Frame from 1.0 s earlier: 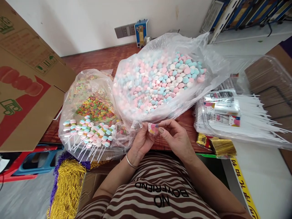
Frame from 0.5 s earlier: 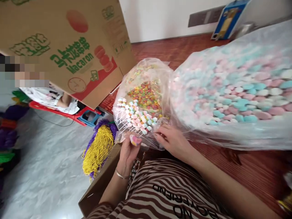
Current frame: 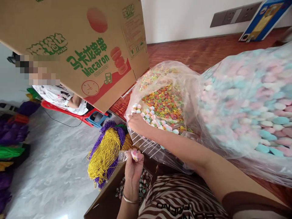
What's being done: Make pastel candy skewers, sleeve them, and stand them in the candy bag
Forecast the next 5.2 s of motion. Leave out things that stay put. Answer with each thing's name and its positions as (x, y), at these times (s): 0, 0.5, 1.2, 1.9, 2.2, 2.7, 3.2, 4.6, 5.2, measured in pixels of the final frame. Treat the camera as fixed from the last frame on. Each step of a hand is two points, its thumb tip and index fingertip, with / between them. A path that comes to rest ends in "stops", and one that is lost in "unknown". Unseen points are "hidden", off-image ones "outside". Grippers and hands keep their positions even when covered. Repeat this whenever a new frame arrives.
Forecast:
clear printed candy sleeve: (130, 156) (147, 134) (224, 142) (250, 154) (252, 147) (260, 145) (260, 141) (291, 168) (282, 158)
pastel marshmallow skewer: (136, 110) (166, 111) outside outside (281, 196) (274, 180) (274, 176) (280, 186) (269, 169)
left hand: (128, 151)/(131, 154) (145, 127)/(148, 135) (239, 136)/(229, 146) (277, 157)/(245, 150) (282, 153)/(262, 148) (285, 142)/(279, 141) (276, 142)/(285, 150) outside outside
right hand: (133, 123)/(132, 125) (180, 124)/(177, 128) outside outside outside outside outside outside outside/(288, 198)

